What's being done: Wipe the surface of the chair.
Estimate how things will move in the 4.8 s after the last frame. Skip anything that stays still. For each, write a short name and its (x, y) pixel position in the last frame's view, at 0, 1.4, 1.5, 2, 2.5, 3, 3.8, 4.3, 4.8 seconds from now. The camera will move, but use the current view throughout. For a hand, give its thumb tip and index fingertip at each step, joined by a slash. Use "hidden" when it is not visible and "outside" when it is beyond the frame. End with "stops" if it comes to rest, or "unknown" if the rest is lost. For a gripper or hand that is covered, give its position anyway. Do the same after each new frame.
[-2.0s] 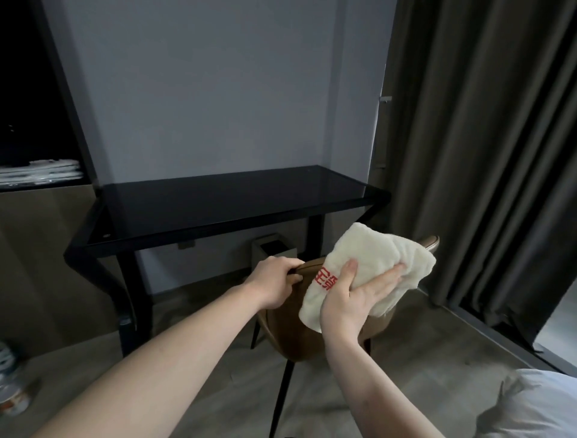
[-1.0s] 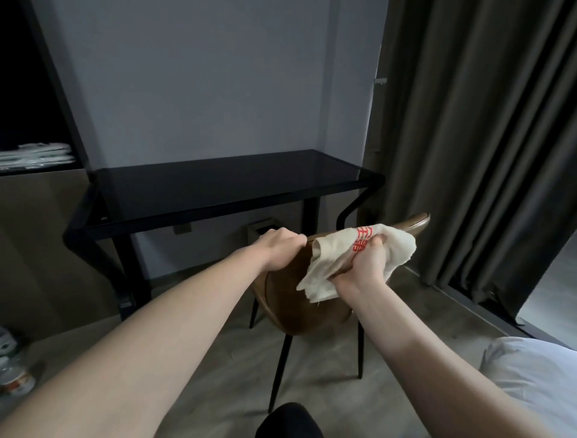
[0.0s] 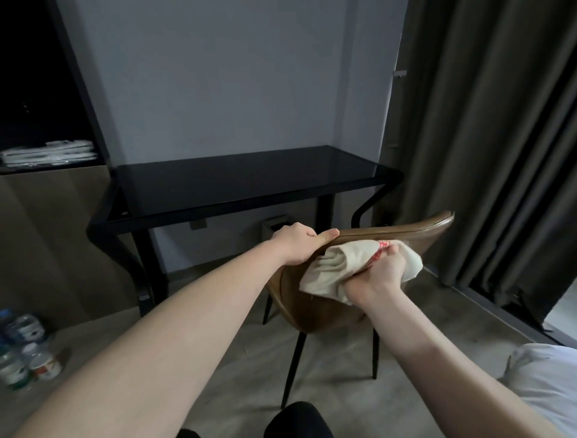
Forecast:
cream rag with red lettering: (358, 264) (377, 261) (373, 269) (333, 330) (424, 249) (414, 262) (435, 225) (416, 265) (393, 292)
left hand: (339, 228)/(307, 249) (338, 228)/(307, 247) (337, 228)/(307, 249) (336, 228)/(309, 249) (339, 227)/(317, 253) (414, 218)/(376, 241) (399, 228)/(370, 243) (393, 229)/(351, 243) (395, 228)/(350, 243)
right hand: (385, 241)/(359, 247) (399, 235)/(373, 244) (390, 246)/(369, 256) (354, 311)/(339, 312) (439, 225)/(415, 229) (425, 242)/(399, 248) (437, 203)/(428, 216) (423, 246)/(402, 253) (404, 267)/(387, 277)

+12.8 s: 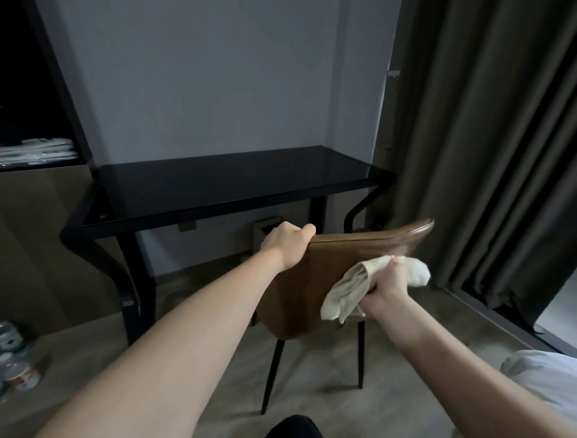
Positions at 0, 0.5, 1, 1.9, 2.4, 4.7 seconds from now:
cream rag with red lettering: (371, 280) (367, 289) (363, 298) (407, 224) (378, 240) (315, 311)

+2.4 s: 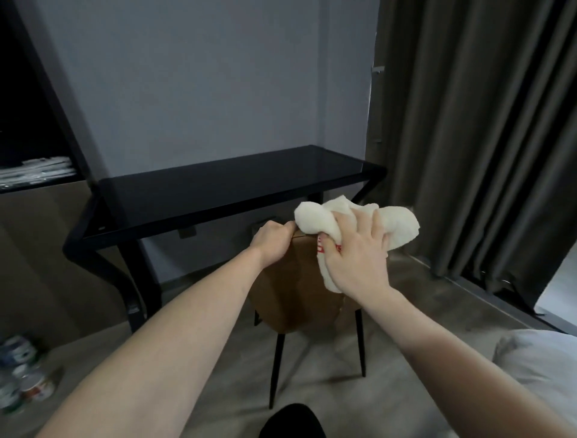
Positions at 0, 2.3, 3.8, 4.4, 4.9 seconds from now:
cream rag with red lettering: (354, 230) (304, 302) (278, 354) (316, 328) (341, 314)
left hand: (288, 223)/(289, 243) (293, 222)/(279, 243) (294, 222)/(276, 234) (295, 221)/(279, 236) (372, 211)/(333, 229)
right hand: (327, 235)/(332, 217) (292, 321)/(255, 320) (285, 334)/(273, 345) (330, 310)/(321, 306) unknown

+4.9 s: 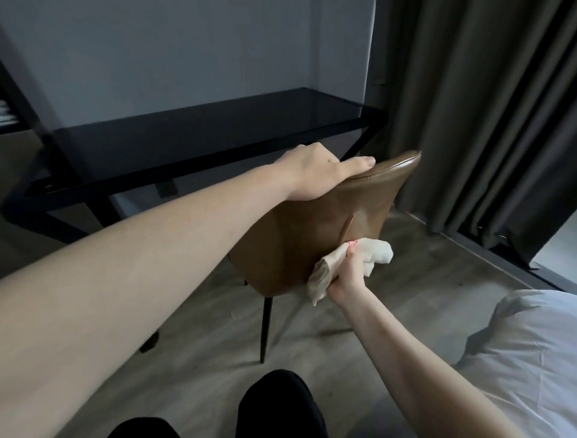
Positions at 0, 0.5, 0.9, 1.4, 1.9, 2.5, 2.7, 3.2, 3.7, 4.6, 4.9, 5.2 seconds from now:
cream rag with red lettering: (331, 279) (357, 263) (402, 201) (358, 274) (355, 280) (396, 215) (408, 197) (390, 214) (412, 161) (359, 175) (366, 164) (364, 152)
left hand: (374, 157)/(322, 182) (376, 172)/(332, 194) (380, 172)/(337, 196) (372, 173)/(322, 190) (366, 163)/(313, 180) (369, 160)/(320, 186) (365, 158)/(318, 181) (359, 154)/(317, 183) (274, 167)/(270, 206) (257, 178)/(266, 198) (270, 173)/(258, 204) (277, 181)/(291, 209)

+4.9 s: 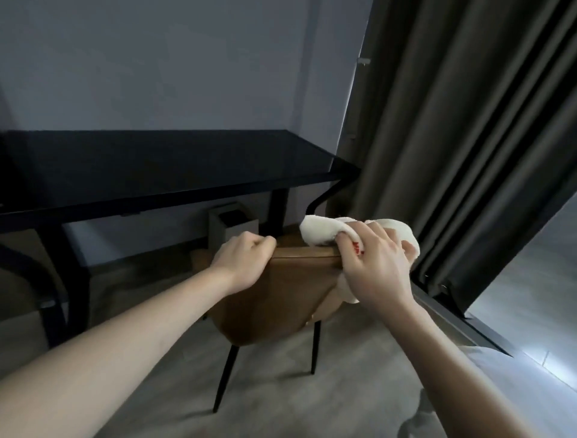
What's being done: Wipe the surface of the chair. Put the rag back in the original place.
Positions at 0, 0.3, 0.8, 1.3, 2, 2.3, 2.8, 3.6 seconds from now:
cream rag with red lettering: (361, 242) (362, 233) (383, 222) (350, 159) outside outside outside outside
left hand: (270, 235)/(255, 264) (280, 248)/(287, 273) (302, 248)/(295, 256) (263, 176)/(263, 155) outside outside outside outside
right hand: (348, 235)/(336, 228) (343, 256)/(344, 238) (357, 244)/(352, 247) (334, 143)/(320, 142) outside outside outside outside

